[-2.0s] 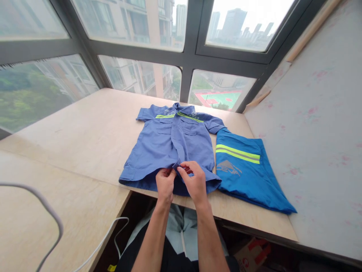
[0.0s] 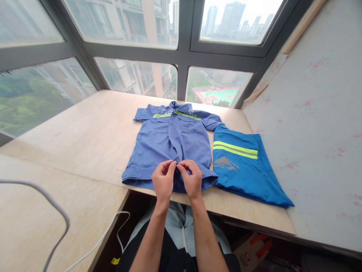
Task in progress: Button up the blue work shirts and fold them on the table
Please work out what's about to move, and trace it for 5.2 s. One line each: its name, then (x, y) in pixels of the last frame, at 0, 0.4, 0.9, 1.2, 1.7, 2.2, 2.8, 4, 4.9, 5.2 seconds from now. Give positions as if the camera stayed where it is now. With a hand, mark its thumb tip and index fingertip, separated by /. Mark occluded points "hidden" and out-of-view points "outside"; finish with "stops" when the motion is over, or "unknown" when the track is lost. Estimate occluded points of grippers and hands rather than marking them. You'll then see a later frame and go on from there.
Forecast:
periwinkle blue work shirt with reflective stripes: (174, 141) (174, 141) (174, 142) (175, 142) (173, 144) (171, 144) (166, 146) stops
left hand: (175, 162)/(173, 161) (179, 165)/(179, 163) (174, 169)/(175, 170) (173, 171)/(175, 171) (165, 174)/(166, 172) (139, 177)/(142, 169) (133, 181)/(127, 169) (168, 163)/(173, 157) (172, 161)/(175, 162) (171, 158)/(173, 160)
right hand: (180, 165)/(179, 166) (186, 165)/(182, 165) (183, 168)/(181, 170) (181, 168)/(181, 171) (184, 167)/(184, 165) (195, 181)/(190, 171) (221, 175)/(210, 172) (185, 154)/(179, 152) (185, 158)/(174, 155) (176, 157)/(173, 161)

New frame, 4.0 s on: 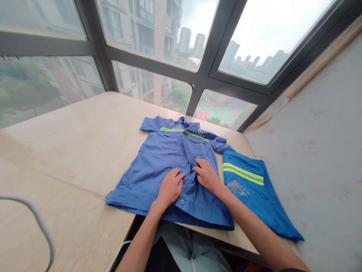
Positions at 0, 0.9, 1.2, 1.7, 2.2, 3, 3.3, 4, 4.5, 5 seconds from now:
left hand: (181, 180)/(186, 174) (186, 179)/(188, 180) (185, 176)/(187, 178) (184, 178)/(187, 175) (185, 176)/(185, 177) (185, 174)/(185, 175) (186, 174)/(186, 176) (185, 182)/(185, 173) stops
right hand: (198, 172)/(192, 169) (200, 177)/(188, 173) (191, 176)/(187, 179) (189, 176)/(187, 178) (189, 178)/(186, 179) (191, 179)/(186, 176) (190, 179)/(185, 176) stops

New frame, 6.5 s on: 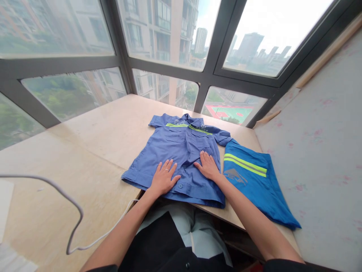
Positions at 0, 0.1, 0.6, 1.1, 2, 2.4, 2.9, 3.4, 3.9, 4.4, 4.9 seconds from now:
right hand: (194, 162)/(201, 152) (195, 161)/(200, 152) (195, 159)/(200, 150) (198, 157)/(205, 150) (198, 157)/(204, 151) (198, 158)/(204, 151) (198, 158)/(204, 151) (198, 160)/(204, 152) (192, 148)/(193, 140) (198, 145)/(200, 139) (192, 152)/(189, 153)

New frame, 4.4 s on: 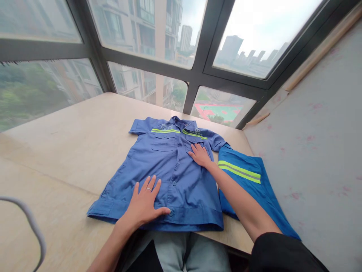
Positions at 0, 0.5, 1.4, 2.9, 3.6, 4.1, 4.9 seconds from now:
left hand: (168, 205)/(161, 180) (172, 165)/(177, 160) (177, 160)/(177, 160) (174, 164)/(177, 161) (177, 166)/(178, 161) (176, 166)/(178, 161) (175, 164)/(178, 159)
right hand: (189, 153)/(191, 145) (184, 162)/(181, 164) (180, 160)/(177, 161) (181, 161)/(177, 162) (181, 161)/(177, 162) (182, 160)/(179, 157) (178, 164)/(179, 164)

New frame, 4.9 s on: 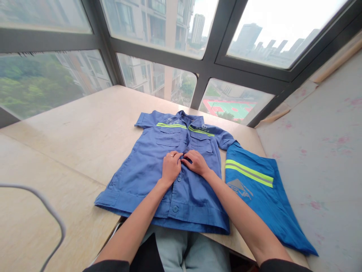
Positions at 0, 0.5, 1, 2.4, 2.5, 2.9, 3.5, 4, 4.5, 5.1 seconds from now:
periwinkle blue work shirt with reflective stripes: (182, 161) (181, 162) (181, 162) (181, 157) stops
left hand: (179, 159)/(183, 154) (184, 170)/(182, 157) (181, 160)/(177, 157) (184, 141)/(183, 143) (184, 141)/(183, 143) (184, 139)/(184, 138) (183, 139)/(185, 137) (182, 140)/(186, 138) (182, 140)/(185, 139) (188, 143)/(187, 138)
right hand: (182, 160)/(184, 160) (191, 151)/(193, 145) (191, 156)/(194, 147) (187, 143)/(179, 135) (187, 143)/(180, 137) (189, 142)/(185, 141) (187, 141)/(183, 140) stops

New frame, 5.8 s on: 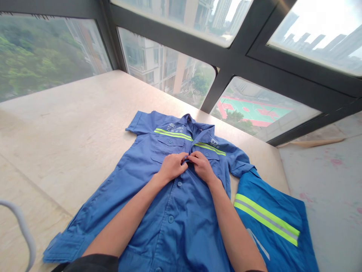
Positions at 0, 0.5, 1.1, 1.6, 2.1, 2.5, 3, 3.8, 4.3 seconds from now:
left hand: (185, 164)/(189, 155) (184, 162)/(189, 155) (184, 162)/(189, 155) (183, 157)/(187, 152) (183, 160)/(187, 153) (186, 162)/(188, 151) (189, 167)/(185, 152) (187, 141)/(189, 141) (190, 139)/(190, 139)
right hand: (192, 159)/(184, 161) (192, 159)/(184, 160) (190, 158)/(184, 158) (186, 161)/(184, 159) (186, 160)/(185, 158) (190, 156)/(189, 149) (191, 159)/(195, 148) (193, 142)/(188, 140) (196, 141)/(189, 139)

